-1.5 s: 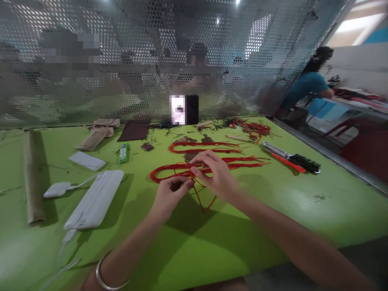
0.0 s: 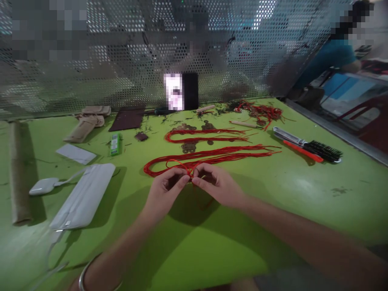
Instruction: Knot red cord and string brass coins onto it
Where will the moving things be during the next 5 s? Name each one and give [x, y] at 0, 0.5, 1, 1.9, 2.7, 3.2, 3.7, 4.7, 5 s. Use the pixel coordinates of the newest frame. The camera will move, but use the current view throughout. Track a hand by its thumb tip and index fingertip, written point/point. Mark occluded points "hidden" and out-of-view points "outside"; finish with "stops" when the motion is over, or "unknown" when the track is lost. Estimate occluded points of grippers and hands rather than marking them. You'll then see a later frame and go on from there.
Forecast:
red knotted cord with brass coins: [191, 177] [195, 186] [201, 181] [196, 187] [197, 186] [197, 183] [194, 189] [183, 180] [185, 182]
left hand: [190, 177]/[188, 177] [185, 189]/[191, 189] [194, 190]/[197, 179] [196, 191]/[199, 184] [196, 186]/[200, 189] [189, 189]/[191, 187] [189, 180]/[193, 188] [181, 180]/[185, 185] [184, 179]/[184, 191]
right hand: [191, 180]/[193, 182] [194, 175]/[194, 196] [196, 171]/[196, 183] [198, 183]/[201, 192] [199, 180]/[202, 190] [199, 173]/[204, 186] [198, 180]/[202, 189] [190, 190]/[188, 173] [191, 189]/[190, 194]

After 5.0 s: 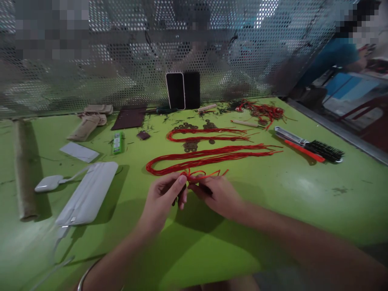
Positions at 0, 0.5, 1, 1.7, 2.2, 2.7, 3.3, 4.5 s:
red knotted cord with brass coins: [187, 180] [194, 182] [196, 187] [194, 190] [193, 191] [197, 192] [198, 189] [186, 176]
left hand: [187, 178]/[186, 189] [192, 186]/[194, 184] [192, 190]/[194, 198] [193, 191]/[195, 198] [192, 190]/[194, 198] [195, 197]/[198, 202] [196, 194]/[200, 193] [185, 174]/[185, 181]
right hand: [193, 187]/[192, 192] [200, 182]/[199, 188] [199, 177]/[199, 182] [197, 183]/[194, 182] [198, 190]/[195, 188] [200, 189]/[201, 191] [202, 187]/[201, 186] [201, 183]/[203, 174]

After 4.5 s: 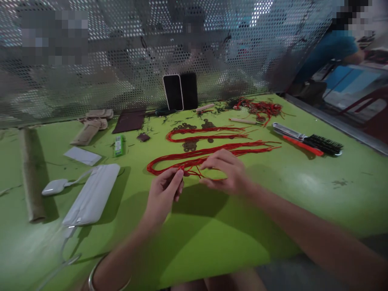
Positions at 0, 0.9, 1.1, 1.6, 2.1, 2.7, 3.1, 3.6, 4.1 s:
red knotted cord with brass coins: [185, 174] [183, 172] [185, 177] [195, 183] [195, 183] [196, 181] [190, 179] [193, 176] [191, 178]
left hand: [184, 172]/[184, 179] [181, 169]/[183, 175] [183, 172]/[185, 184] [195, 181]/[195, 188] [196, 182]/[199, 184] [198, 183]/[199, 181] [192, 182]/[191, 176] [191, 181]/[190, 169] [194, 185]/[190, 171]
right hand: [200, 180]/[201, 171] [202, 189]/[201, 193] [202, 182]/[198, 180] [197, 178]/[196, 176] [195, 179]/[193, 179] [201, 177]/[201, 178] [200, 170]/[196, 168] [194, 175]/[195, 177] [193, 179]/[197, 183]

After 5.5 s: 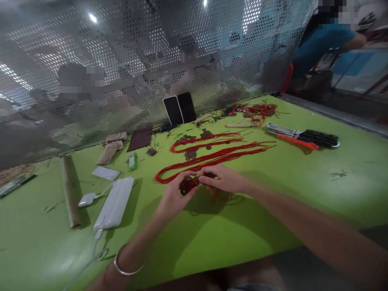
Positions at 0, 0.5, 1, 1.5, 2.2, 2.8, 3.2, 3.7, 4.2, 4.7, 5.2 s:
red knotted cord with brass coins: [194, 183] [201, 181] [202, 184] [200, 189] [188, 180] [193, 187] [192, 184] [194, 187] [197, 189] stops
left hand: [200, 188]/[197, 175] [194, 187]/[196, 184] [199, 196]/[196, 184] [201, 191]/[202, 193] [185, 180]/[188, 183] [194, 188]/[196, 195] [191, 186]/[196, 190] [195, 188]/[199, 193] [197, 190]/[202, 193] stops
right hand: [198, 180]/[202, 185] [204, 169]/[198, 168] [203, 183]/[204, 189] [201, 189]/[202, 191] [202, 193]/[194, 185] [204, 188]/[194, 179] [204, 188]/[197, 186] [207, 187]/[195, 182] [203, 192]/[199, 191] [201, 189]/[201, 193] [203, 180]/[201, 181]

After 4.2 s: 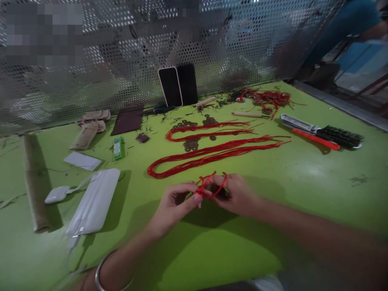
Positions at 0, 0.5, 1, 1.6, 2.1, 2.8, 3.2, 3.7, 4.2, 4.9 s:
red knotted cord with brass coins: [201, 192] [202, 187] [203, 189] [199, 190] [198, 195] [200, 196] [200, 194] [201, 189] [199, 189] [193, 179]
left hand: [203, 196]/[208, 197] [201, 191]/[204, 190] [201, 193]/[203, 193] [199, 191]/[202, 191] [199, 192]/[201, 198] [199, 195]/[200, 200] [198, 193]/[200, 201] [199, 191]/[200, 199] [201, 191]/[204, 193] [195, 179]/[196, 186]
right hand: [208, 194]/[202, 193] [207, 193]/[206, 196] [209, 181]/[207, 181] [207, 193]/[200, 192] [201, 197]/[201, 195] [204, 193]/[203, 194] [207, 194]/[201, 195] [208, 176]/[210, 181] [232, 142]/[229, 145] [202, 192]/[205, 189]

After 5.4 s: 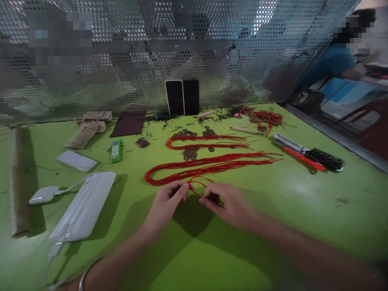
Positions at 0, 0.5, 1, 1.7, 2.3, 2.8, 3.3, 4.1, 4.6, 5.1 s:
red knotted cord with brass coins: [190, 187] [186, 182] [187, 182] [197, 196] [196, 191] [198, 193] [199, 193] [201, 196] [203, 193] [205, 186]
left hand: [191, 183]/[191, 192] [190, 184]/[191, 183] [190, 183]/[192, 187] [196, 191]/[204, 200] [195, 197]/[194, 187] [198, 202]/[198, 189] [196, 199]/[196, 187] [199, 204]/[198, 194] [196, 206]/[200, 191] [198, 200]/[197, 183]
right hand: [200, 201]/[208, 206] [203, 203]/[212, 208] [201, 202]/[204, 204] [196, 199]/[199, 200] [204, 190]/[206, 194] [201, 190]/[205, 192] [204, 188]/[206, 187] [202, 196]/[203, 193] [206, 186]/[206, 184] [210, 182]/[214, 178]

